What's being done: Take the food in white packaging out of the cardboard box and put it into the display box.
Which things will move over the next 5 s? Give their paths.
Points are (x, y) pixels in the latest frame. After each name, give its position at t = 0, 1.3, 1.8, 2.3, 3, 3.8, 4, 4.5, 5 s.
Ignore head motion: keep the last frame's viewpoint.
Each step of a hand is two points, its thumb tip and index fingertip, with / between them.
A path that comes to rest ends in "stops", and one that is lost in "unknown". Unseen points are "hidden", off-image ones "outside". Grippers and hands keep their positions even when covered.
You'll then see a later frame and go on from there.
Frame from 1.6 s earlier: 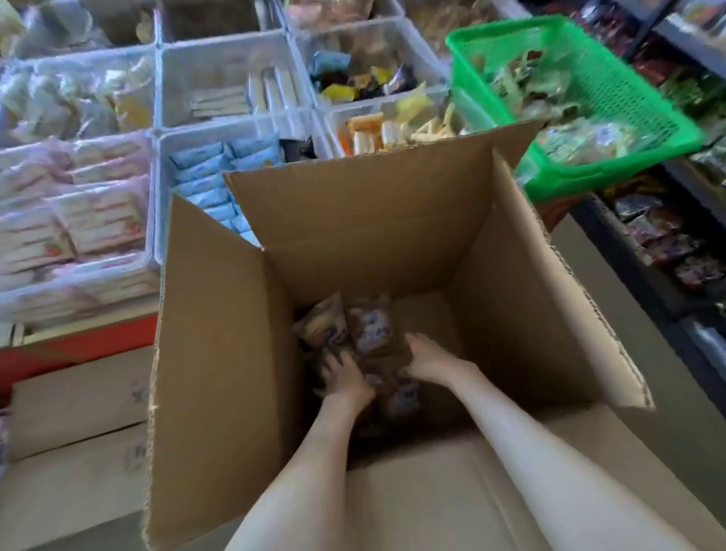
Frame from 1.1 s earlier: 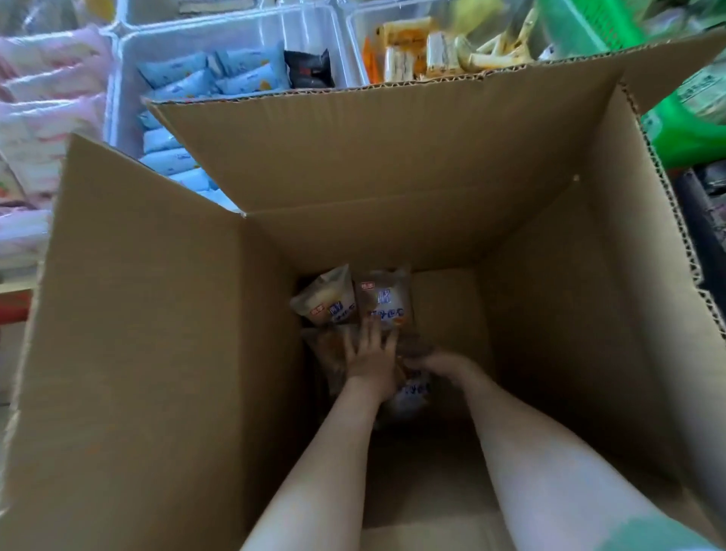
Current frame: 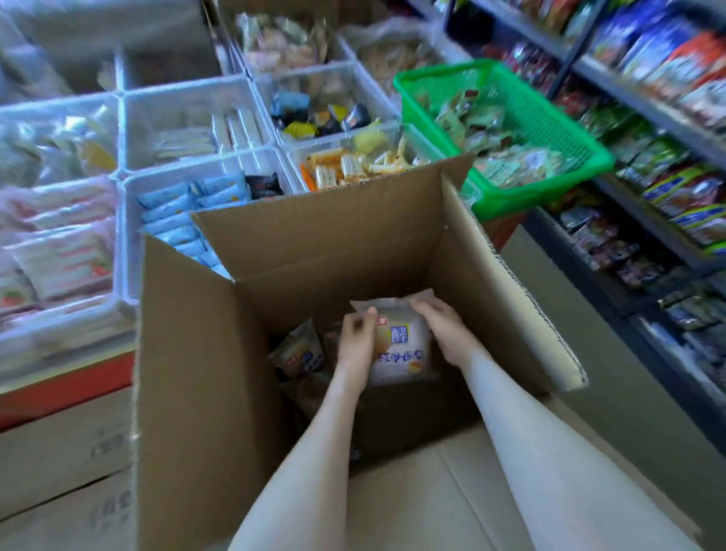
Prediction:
white bread packet: (395, 339) outside outside outside outside hidden hidden hidden hidden
left hand: (374, 306)/(375, 318) outside outside outside outside outside/(5, 352) (271, 391)/(312, 333) (397, 337)/(394, 319) (334, 361)/(318, 335)
right hand: (410, 300)/(404, 302) outside outside outside outside (17, 426)/(27, 368) (277, 410)/(287, 361) (406, 346)/(408, 318) (349, 342)/(356, 313)

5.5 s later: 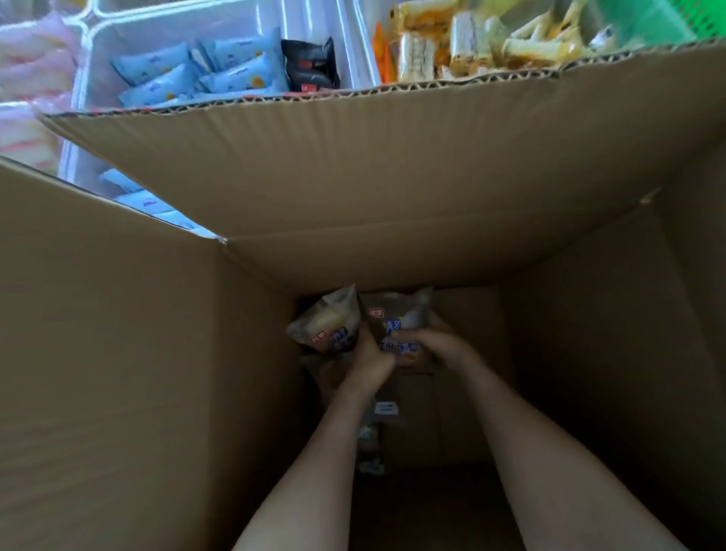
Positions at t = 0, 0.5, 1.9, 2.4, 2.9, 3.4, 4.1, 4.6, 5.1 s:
white bread packet: (396, 326) (448, 325) outside outside outside outside stops
white bread packet: (326, 375) hidden hidden hidden hidden hidden hidden hidden (357, 380)
left hand: (399, 350)/(382, 317) (445, 321)/(428, 306) outside outside outside outside outside/(443, 433) (337, 445)/(335, 360) (380, 395)/(328, 389)
right hand: (392, 340)/(399, 319) (440, 325)/(445, 292) outside outside outside outside (483, 520)/(497, 423) (388, 406)/(379, 341) (395, 422)/(394, 383)

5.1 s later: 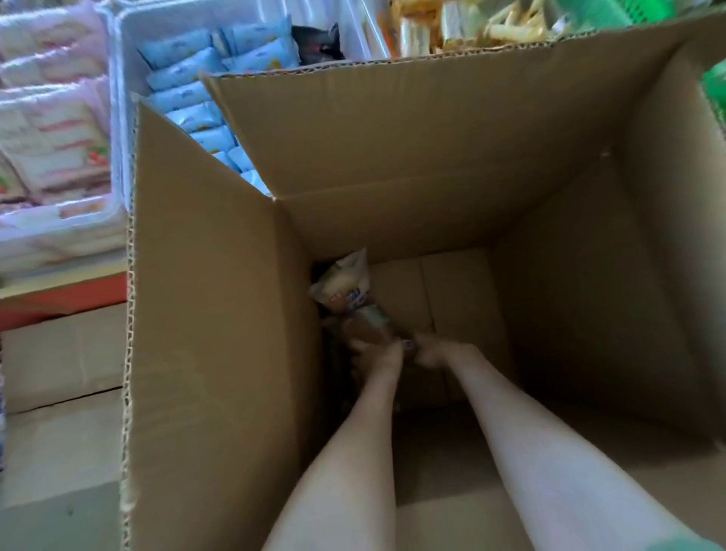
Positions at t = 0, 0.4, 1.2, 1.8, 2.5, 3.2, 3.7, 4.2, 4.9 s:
white bread packet: (372, 333) (446, 304) outside outside outside outside stops
left hand: (398, 337)/(349, 340) (418, 306)/(407, 292) unknown
right hand: (410, 361)/(404, 332) (460, 289)/(453, 278) unknown

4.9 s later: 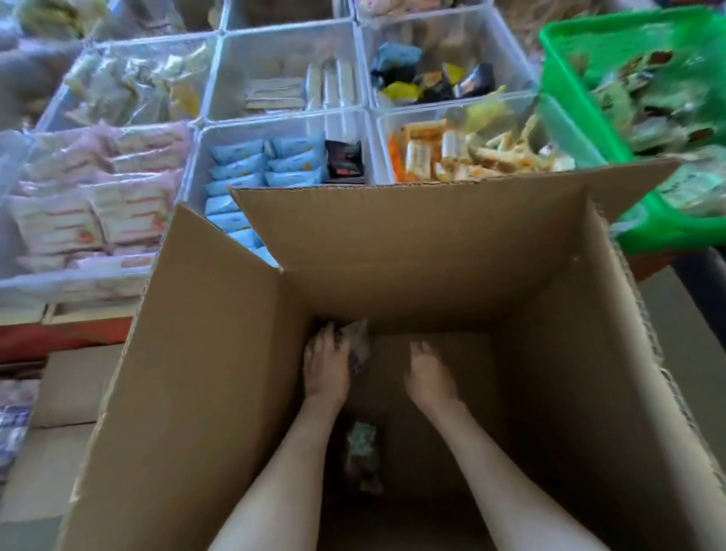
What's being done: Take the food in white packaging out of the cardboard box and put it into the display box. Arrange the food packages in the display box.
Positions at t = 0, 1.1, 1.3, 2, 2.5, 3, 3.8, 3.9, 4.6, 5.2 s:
white bread packet: (349, 344) (395, 371) (371, 516) outside outside outside outside outside outside hidden
left hand: (340, 353)/(343, 325) (381, 323)/(383, 308) (378, 355)/(382, 332) outside outside outside outside outside outside (380, 489)/(381, 436)
right hand: (413, 364)/(414, 333) (404, 307)/(396, 305) (413, 337)/(405, 346) outside outside outside outside outside outside (431, 518)/(435, 444)

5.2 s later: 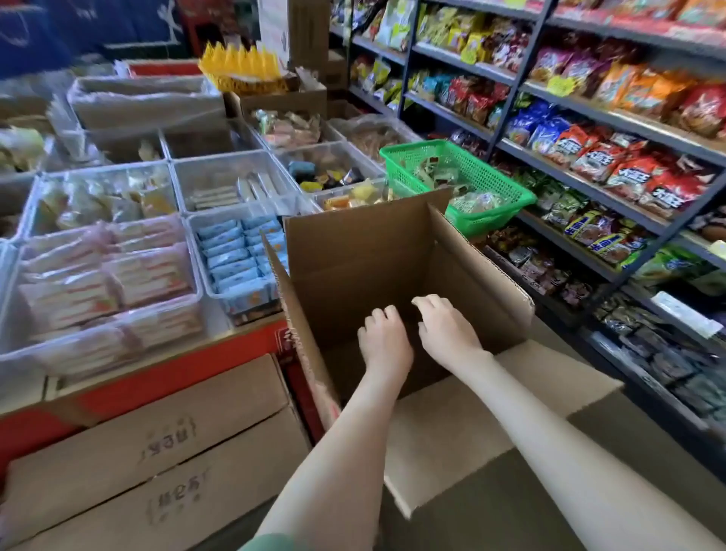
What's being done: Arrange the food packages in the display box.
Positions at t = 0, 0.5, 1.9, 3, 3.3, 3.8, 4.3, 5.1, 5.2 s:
white bread packet: hidden hidden (379, 381) (348, 275) (205, 300) outside outside outside outside
left hand: (399, 332)/(389, 314) (377, 383)/(357, 342) (377, 354)/(378, 373) (347, 253)/(347, 269) (167, 270)/(188, 290) outside outside outside outside
right hand: (425, 318)/(414, 295) (399, 358)/(371, 333) (373, 362)/(376, 370) (352, 255)/(341, 254) (187, 275)/(185, 291) outside outside outside outside

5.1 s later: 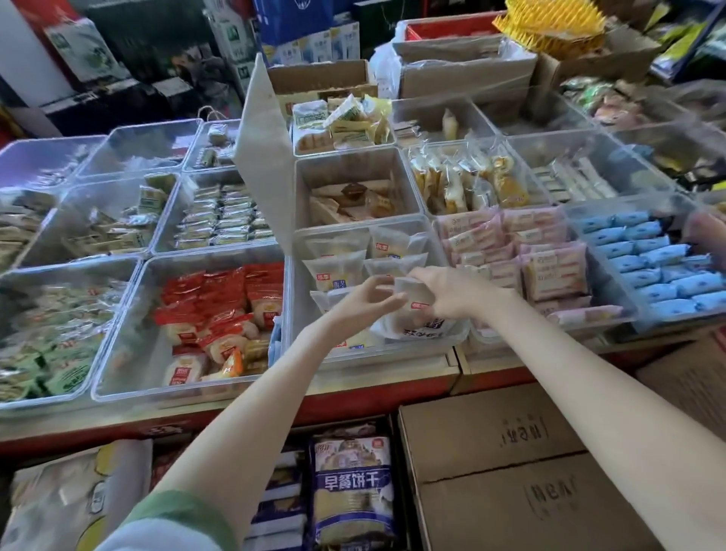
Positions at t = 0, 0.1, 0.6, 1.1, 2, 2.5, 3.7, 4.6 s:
white bread packet: (413, 310) (418, 311) (398, 321) (395, 324) (399, 306) stops
white bread packet: (354, 341) (354, 341) (341, 331) (342, 336) (342, 344) stops
left hand: (406, 298)/(400, 287) (381, 310)/(379, 301) (305, 323)/(325, 307) (328, 312)/(329, 315) (294, 269)/(301, 256) (297, 274)/(295, 277) (313, 330)/(308, 306) (328, 337)/(327, 313)
right hand: (411, 319)/(410, 284) (418, 323)/(416, 288) (404, 336)/(395, 304) (392, 335)/(386, 303) (359, 235)/(352, 241) (347, 267)/(348, 251) (352, 303)/(355, 263) (358, 337)/(361, 320)

